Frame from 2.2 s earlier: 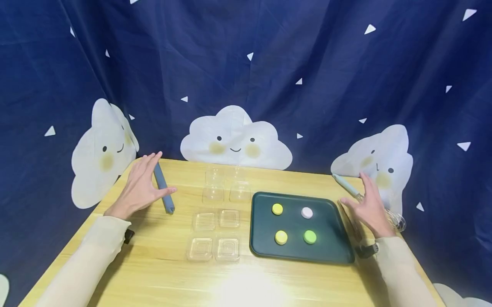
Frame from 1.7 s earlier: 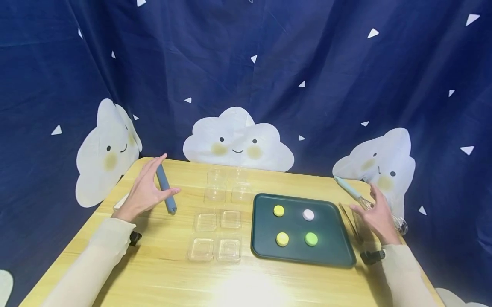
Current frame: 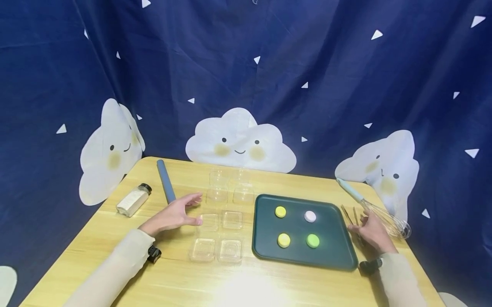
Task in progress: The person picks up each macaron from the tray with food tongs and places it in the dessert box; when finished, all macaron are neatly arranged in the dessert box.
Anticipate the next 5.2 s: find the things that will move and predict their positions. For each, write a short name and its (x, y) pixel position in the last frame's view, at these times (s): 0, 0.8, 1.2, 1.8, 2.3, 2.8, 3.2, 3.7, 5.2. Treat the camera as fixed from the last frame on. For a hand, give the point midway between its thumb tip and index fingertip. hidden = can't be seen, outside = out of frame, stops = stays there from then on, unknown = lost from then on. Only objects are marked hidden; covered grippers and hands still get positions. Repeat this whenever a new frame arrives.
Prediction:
metal food tongs: (354, 222) (354, 222) (355, 219) (354, 218) (355, 216) (360, 210) (360, 203) (345, 189) (295, 212)
left hand: (200, 208) (203, 217) (203, 220) (204, 218) stops
right hand: (357, 219) (356, 221) (356, 221) (357, 221) (358, 221) (363, 216) (362, 209) (350, 193) (296, 215)

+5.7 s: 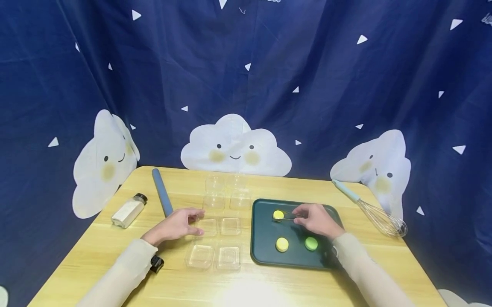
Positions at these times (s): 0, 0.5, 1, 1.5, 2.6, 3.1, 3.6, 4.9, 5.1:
metal food tongs: (291, 216) (290, 215) (293, 201) (278, 188) (223, 211) (217, 220) (216, 223) (219, 220) (221, 218)
yellow macaron: (278, 216) (278, 214) (281, 197) (266, 182) (208, 210) (204, 221) (204, 225) stops
right hand: (293, 219) (292, 217) (295, 203) (281, 190) (223, 213) (218, 222) (217, 224) (221, 222) (224, 218)

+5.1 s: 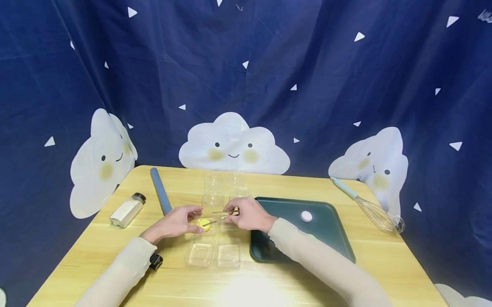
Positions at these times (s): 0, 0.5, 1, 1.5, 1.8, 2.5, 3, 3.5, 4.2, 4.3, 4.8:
metal food tongs: (221, 217) (244, 200) (273, 189) (296, 188) (306, 192) (317, 211) (317, 216) (317, 219) (317, 220) (318, 220) (316, 214)
left hand: (201, 220) (206, 211) (222, 216) (225, 220) stops
right hand: (223, 217) (246, 202) (276, 191) (300, 192) (308, 196) (322, 215) (320, 220) (320, 222) (320, 224) (320, 223) (320, 215)

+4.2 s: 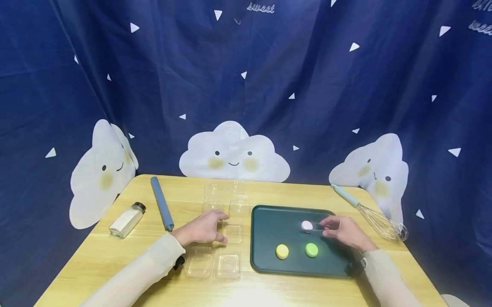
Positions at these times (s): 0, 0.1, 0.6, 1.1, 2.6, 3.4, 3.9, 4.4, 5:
metal food tongs: (318, 228) (319, 227) (317, 221) (315, 199) (264, 197) (247, 214) (245, 222) (244, 228) (244, 229)
pale pink macaron: (307, 226) (307, 225) (305, 219) (306, 194) (253, 194) (235, 213) (233, 222) (231, 230) (232, 232)
right hand: (321, 232) (321, 230) (321, 223) (320, 203) (267, 199) (249, 216) (246, 222) (243, 229) (243, 231)

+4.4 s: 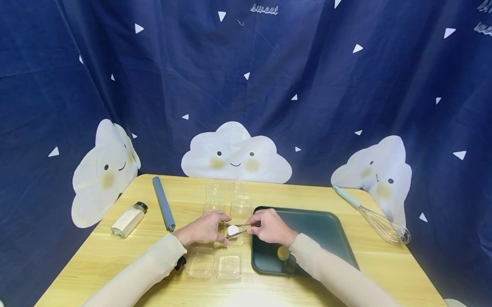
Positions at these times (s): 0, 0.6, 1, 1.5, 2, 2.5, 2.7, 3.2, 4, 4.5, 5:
metal food tongs: (245, 229) (245, 230) (245, 231) (245, 230) (246, 229) (249, 221) (253, 217) (272, 208) (291, 218) (294, 232) (297, 242)
left hand: (229, 232) (229, 232) (228, 232) (228, 232) (228, 233) (228, 232) (228, 232) (224, 220) (202, 249) (202, 262) (202, 261)
right hand: (245, 230) (244, 232) (244, 232) (244, 232) (247, 231) (252, 223) (257, 219) (274, 212) (294, 222) (297, 237) (301, 246)

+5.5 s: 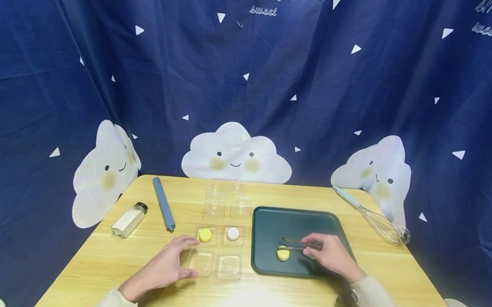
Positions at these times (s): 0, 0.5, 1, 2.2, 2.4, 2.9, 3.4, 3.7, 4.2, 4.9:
metal food tongs: (298, 245) (298, 251) (298, 254) (297, 247) (299, 240) (303, 216) (294, 202) (281, 200) (263, 205) (235, 230)
yellow macaron: (283, 253) (283, 253) (283, 253) (283, 246) (285, 237) (289, 211) (282, 195) (269, 194) (250, 201) (219, 227)
right hand: (302, 249) (302, 255) (299, 258) (300, 250) (302, 243) (307, 221) (297, 206) (285, 203) (266, 210) (237, 231)

